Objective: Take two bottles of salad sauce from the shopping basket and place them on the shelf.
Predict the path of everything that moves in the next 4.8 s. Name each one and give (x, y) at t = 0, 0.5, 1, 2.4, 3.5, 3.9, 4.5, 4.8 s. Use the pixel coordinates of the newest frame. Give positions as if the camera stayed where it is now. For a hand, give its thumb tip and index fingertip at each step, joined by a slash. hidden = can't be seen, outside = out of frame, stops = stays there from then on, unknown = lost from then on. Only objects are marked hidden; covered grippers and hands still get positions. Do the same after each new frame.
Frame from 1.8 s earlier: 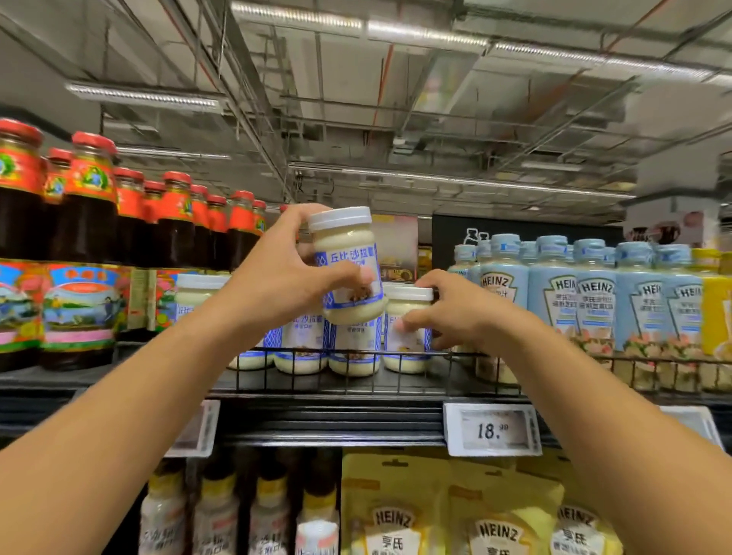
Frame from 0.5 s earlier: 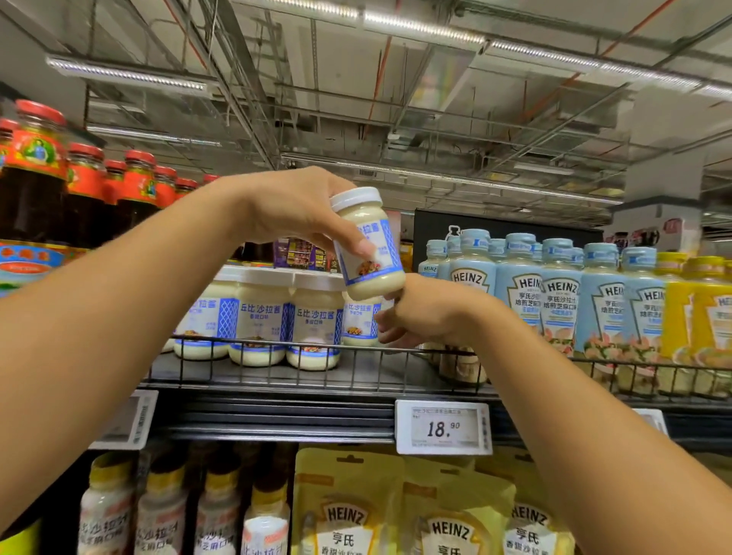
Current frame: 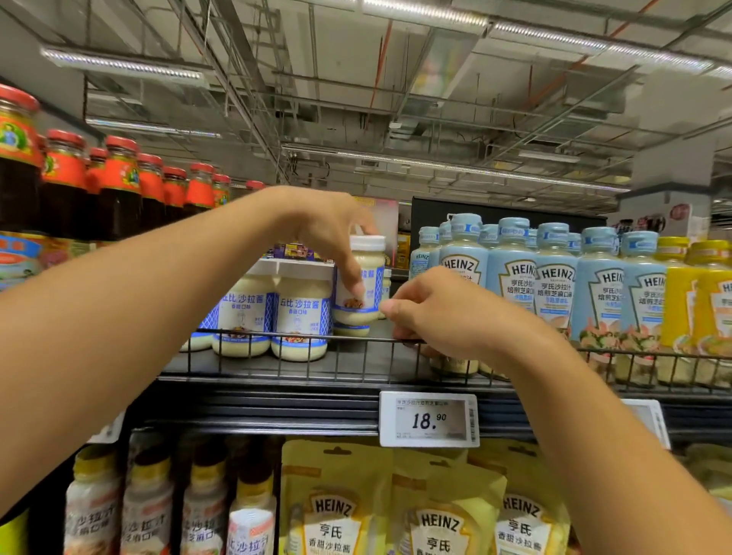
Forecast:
white-lidded salad sauce jar with blue label: (360, 280) (362, 308) (369, 303) (370, 316) hidden hidden hidden hidden
left hand: (368, 297)/(370, 260) (363, 322)/(377, 263) (348, 318)/(366, 261) (403, 267)/(404, 255) outside outside outside outside
right hand: (378, 303)/(393, 328) (363, 317)/(372, 343) (364, 339)/(371, 345) (380, 361)/(384, 323) outside unknown

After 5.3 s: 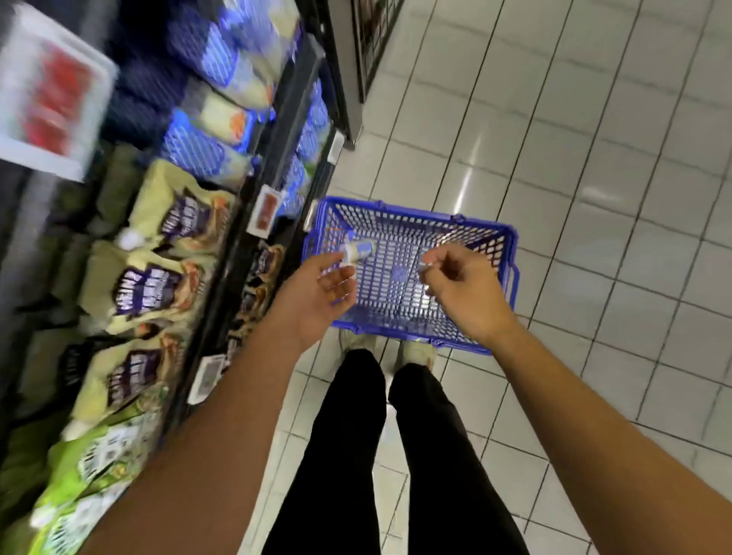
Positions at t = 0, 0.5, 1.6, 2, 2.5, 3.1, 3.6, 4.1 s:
white-lidded salad sauce jar with blue label: (348, 279) (348, 279) (355, 281) (371, 272) (395, 229) hidden hidden hidden
white-lidded salad sauce jar with blue label: (358, 251) (358, 251) (378, 264) (403, 267) (470, 227) hidden hidden hidden
left hand: (337, 259)/(345, 260) (348, 276)/(353, 274) (355, 270)/(363, 275) (375, 267)/(376, 269) (425, 224)/(412, 211) unknown
right hand: (427, 270)/(422, 271) (394, 274)/(391, 270) (374, 274)/(381, 270) (397, 273)/(397, 276) (460, 244)/(460, 219) unknown

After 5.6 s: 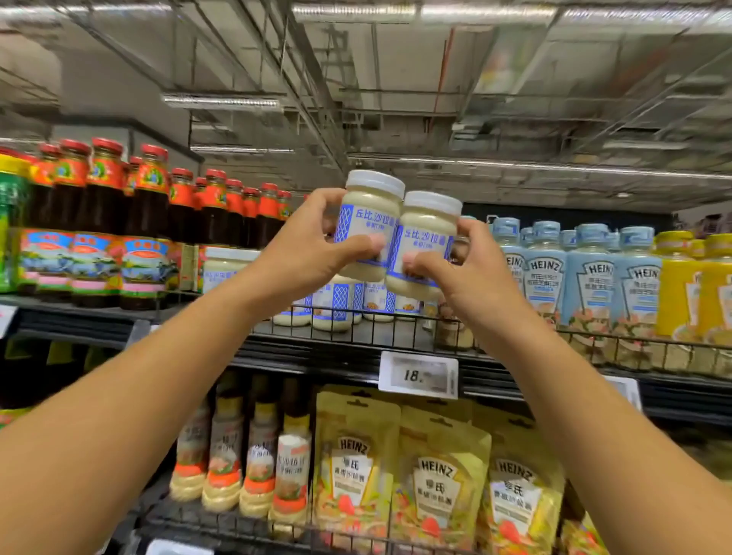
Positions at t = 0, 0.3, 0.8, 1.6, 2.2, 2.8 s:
white-lidded salad sauce jar with blue label: (368, 225) (332, 230) (341, 220) (361, 226) (371, 285) (376, 299)
white-lidded salad sauce jar with blue label: (422, 245) (388, 267) (382, 297) (379, 297) (403, 291) (403, 291)
left hand: (383, 248)/(361, 207) (343, 247)/(345, 181) (352, 236)/(349, 183) (369, 244)/(372, 193) (383, 300)/(387, 251) (375, 313)/(393, 264)
right hand: (405, 262)/(432, 227) (368, 283)/(391, 241) (365, 307)/(391, 261) (363, 309)/(390, 277) (379, 309)/(394, 311) (381, 332)/(393, 312)

